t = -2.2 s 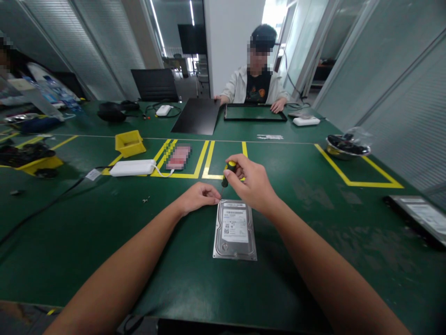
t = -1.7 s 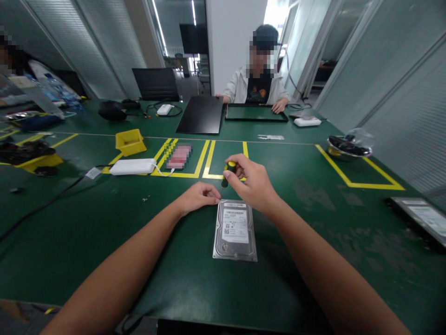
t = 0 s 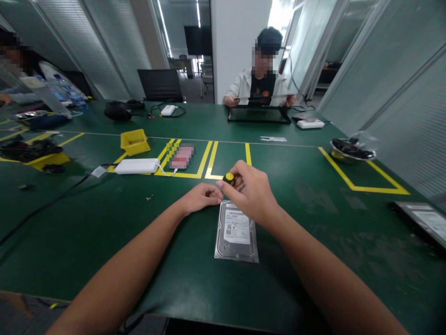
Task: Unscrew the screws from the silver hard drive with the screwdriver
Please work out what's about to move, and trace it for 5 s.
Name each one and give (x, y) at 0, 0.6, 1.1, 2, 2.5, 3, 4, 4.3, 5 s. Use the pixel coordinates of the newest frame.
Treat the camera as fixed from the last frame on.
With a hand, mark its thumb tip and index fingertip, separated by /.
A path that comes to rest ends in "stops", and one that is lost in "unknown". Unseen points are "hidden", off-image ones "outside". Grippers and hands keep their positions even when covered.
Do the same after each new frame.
black and yellow screwdriver: (227, 182) (228, 183) (231, 182) (241, 175) (251, 168) (258, 165) (256, 168) (251, 170) (237, 179)
right hand: (221, 183)/(232, 182) (223, 184)/(231, 183) (227, 181)/(235, 180) (240, 169)/(250, 169) (251, 161)/(263, 161) (258, 157)/(272, 156) (255, 160)/(268, 160) (250, 163)/(263, 163) (235, 175)/(242, 173)

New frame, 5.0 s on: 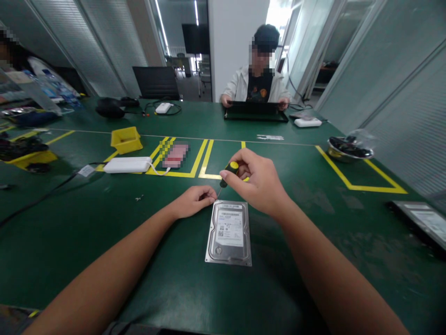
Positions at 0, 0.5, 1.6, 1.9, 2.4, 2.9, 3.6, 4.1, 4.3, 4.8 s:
black and yellow screwdriver: (226, 178) (224, 180) (222, 180) (220, 182) (219, 181) (216, 181) stops
left hand: (215, 200)/(214, 201) (215, 199)/(213, 202) (215, 201)/(214, 202) (215, 200)/(214, 202) (215, 200)/(214, 202) (215, 200)/(213, 202) (214, 200)/(212, 202) (214, 194)/(213, 199) (215, 194)/(214, 198) (210, 190)/(211, 191)
right hand: (224, 173)/(232, 171) (221, 175)/(230, 174) (220, 178)/(222, 172) (220, 182)/(216, 171) (223, 180)/(213, 169) (214, 175)/(209, 170) (214, 170)/(210, 170) (220, 172)/(206, 170) stops

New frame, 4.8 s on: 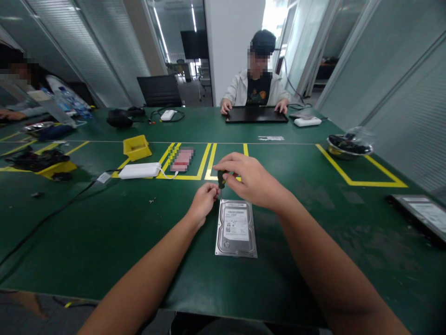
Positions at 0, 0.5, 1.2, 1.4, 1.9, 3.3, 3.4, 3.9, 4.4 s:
left hand: (217, 190)/(218, 191) (216, 194)/(219, 197) (219, 200)/(219, 202) stops

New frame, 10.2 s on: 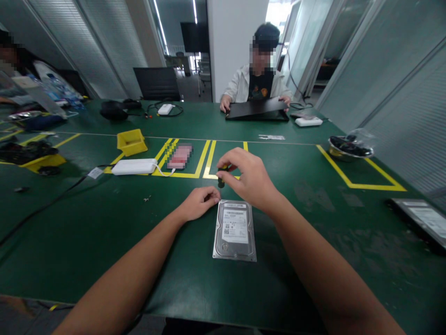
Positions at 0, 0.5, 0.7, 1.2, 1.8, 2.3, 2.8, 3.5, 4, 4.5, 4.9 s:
right hand: (221, 172)/(219, 172) (221, 175)/(214, 173) (220, 174)/(217, 174) (223, 175)/(211, 171) (224, 172)/(213, 166) (225, 172)/(213, 170) (226, 174)/(217, 170) (227, 172)/(217, 169) (222, 173)/(217, 171) (220, 175)/(216, 173) (223, 174)/(213, 170)

